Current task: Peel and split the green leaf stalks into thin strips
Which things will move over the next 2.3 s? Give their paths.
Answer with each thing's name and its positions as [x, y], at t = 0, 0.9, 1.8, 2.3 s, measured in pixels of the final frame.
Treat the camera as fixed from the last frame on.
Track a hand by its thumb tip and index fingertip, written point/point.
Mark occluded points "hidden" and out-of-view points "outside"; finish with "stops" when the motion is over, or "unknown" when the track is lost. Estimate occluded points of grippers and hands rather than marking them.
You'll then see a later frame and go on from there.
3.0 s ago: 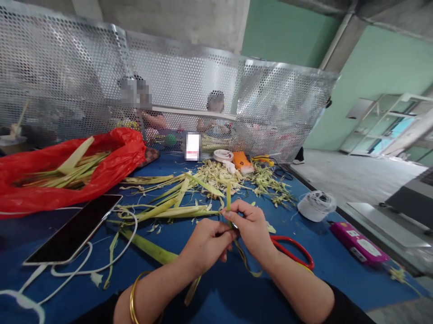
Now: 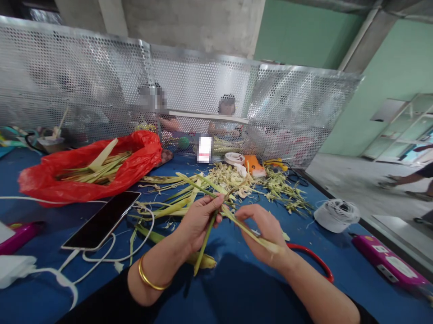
split green leaf stalk: [219, 206] [233, 210] [228, 212] [237, 213]
left hand: [226, 197]/[224, 201] [237, 210]/[233, 209] [231, 211]/[232, 207] [241, 211]/[238, 213]
right hand: [242, 222]/[235, 218] [236, 212]/[235, 221] [243, 206]/[243, 212] [241, 207]/[243, 210]

